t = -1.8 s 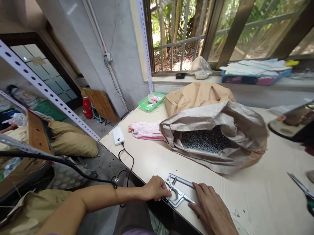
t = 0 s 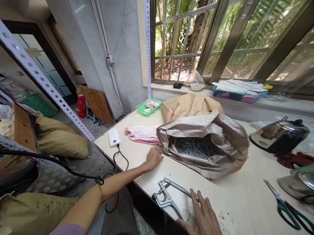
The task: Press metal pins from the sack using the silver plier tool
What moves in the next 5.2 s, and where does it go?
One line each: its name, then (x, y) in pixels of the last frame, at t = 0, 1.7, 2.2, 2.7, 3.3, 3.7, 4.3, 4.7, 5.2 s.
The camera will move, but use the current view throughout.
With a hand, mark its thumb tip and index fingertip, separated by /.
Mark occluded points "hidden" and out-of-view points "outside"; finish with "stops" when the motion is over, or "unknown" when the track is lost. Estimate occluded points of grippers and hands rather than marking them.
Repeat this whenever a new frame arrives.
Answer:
silver plier tool: (169, 196) (186, 201) (182, 199) (183, 200) (184, 200) (180, 199) (175, 196) (175, 191) (175, 196)
right hand: (182, 215)/(190, 192) (191, 215)/(196, 203) (190, 217)/(194, 203) (191, 216)/(195, 203) (191, 216)/(196, 203) (189, 209)/(185, 201) (186, 204)/(180, 200) (174, 200)/(169, 194) (187, 209)/(185, 193)

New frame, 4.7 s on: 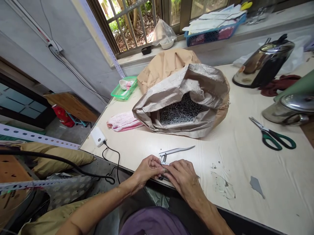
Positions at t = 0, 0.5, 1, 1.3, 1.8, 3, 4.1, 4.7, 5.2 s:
left hand: (167, 168)/(160, 164) (165, 169)/(160, 172) (166, 171)/(160, 176) (166, 173)/(157, 177) (167, 175)/(157, 178) (167, 172)/(159, 178) (163, 173)/(160, 178) (166, 174)/(159, 178) (168, 173)/(159, 177)
right hand: (168, 171)/(163, 166) (183, 172)/(178, 159) (189, 174)/(180, 166) (188, 176)/(179, 166) (188, 175)/(179, 167) (173, 163)/(170, 152) (185, 178)/(175, 166) (178, 171)/(176, 156) (178, 168)/(176, 150)

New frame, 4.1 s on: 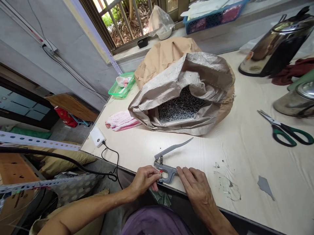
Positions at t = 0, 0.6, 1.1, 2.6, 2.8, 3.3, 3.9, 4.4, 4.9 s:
left hand: (163, 173)/(160, 178) (166, 174)/(159, 178) (168, 173)/(160, 177) (154, 153)/(157, 149) (153, 163)/(156, 164) (157, 170)/(156, 171) (147, 177)/(150, 179) (159, 133)/(162, 135) unknown
right hand: (186, 178)/(175, 166) (179, 170)/(176, 155) (179, 168)/(176, 149) (183, 170)/(180, 160) (183, 168)/(182, 169) (181, 166)/(180, 167) (186, 165)/(182, 164) (186, 169)/(182, 166) (186, 168)/(181, 166)

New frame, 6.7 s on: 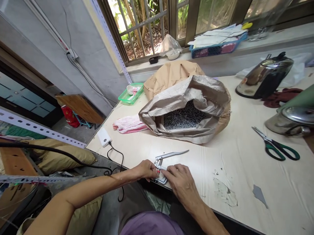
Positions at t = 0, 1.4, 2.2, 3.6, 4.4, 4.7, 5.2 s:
silver plier tool: (164, 165) (164, 166) (165, 168) (175, 169) (165, 164) (168, 162) (169, 167)
left hand: (159, 177)/(156, 177) (161, 172)/(156, 177) (160, 175)/(156, 177) (178, 176)/(175, 166) (175, 180)/(174, 184) (177, 180)/(178, 182) (169, 128)/(171, 131)
right hand: (168, 174)/(162, 171) (167, 176)/(159, 174) (172, 168)/(170, 155) (185, 171)/(183, 166) (188, 154)/(186, 158) (193, 153)/(188, 153) (201, 159)/(190, 158)

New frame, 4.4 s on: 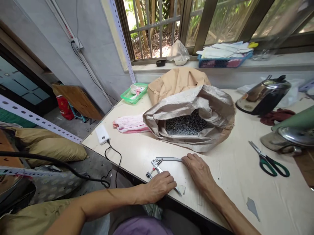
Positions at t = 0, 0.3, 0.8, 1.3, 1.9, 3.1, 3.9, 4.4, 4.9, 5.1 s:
silver plier tool: (163, 169) (166, 167) (167, 172) (167, 170) (172, 173) (171, 177) (168, 176) (176, 177) stops
left hand: (172, 186)/(170, 189) (174, 186)/(175, 188) (170, 133)/(172, 136) (173, 132)/(173, 134) (157, 167)/(158, 168) (158, 181)/(156, 179) (158, 183)/(156, 180) (176, 190)/(180, 165) (180, 183)/(174, 178) (180, 184)/(180, 175)
right hand: (187, 161)/(184, 165) (192, 160)/(186, 160) (198, 167)/(188, 165) (185, 168)/(182, 161) (179, 180)/(179, 184) (181, 182)/(178, 187) (174, 181)/(177, 161) (179, 182)/(180, 166) (186, 178)/(185, 184) (187, 178)/(185, 172)

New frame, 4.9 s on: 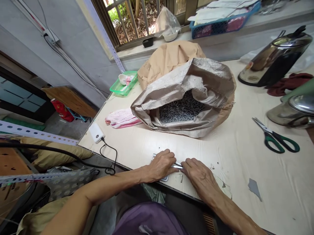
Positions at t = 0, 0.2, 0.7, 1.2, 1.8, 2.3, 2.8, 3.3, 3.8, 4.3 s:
silver plier tool: (174, 166) (173, 164) (161, 158) (165, 160) (168, 167) (175, 164) (170, 163) stops
left hand: (178, 170)/(172, 166) (178, 172)/(178, 163) (168, 175)/(167, 176) (175, 181)/(175, 181) (162, 151)/(165, 151) (159, 160)/(159, 161) (146, 186)/(146, 189) (162, 131)/(162, 135) unknown
right hand: (184, 165)/(183, 171) (184, 165)/(183, 159) (189, 153)/(186, 154) (196, 159)/(191, 156) (206, 162)/(193, 160) (214, 164)/(203, 160) (207, 162)/(197, 160) (208, 163)/(193, 157) (188, 127)/(186, 126) (175, 143)/(174, 143)

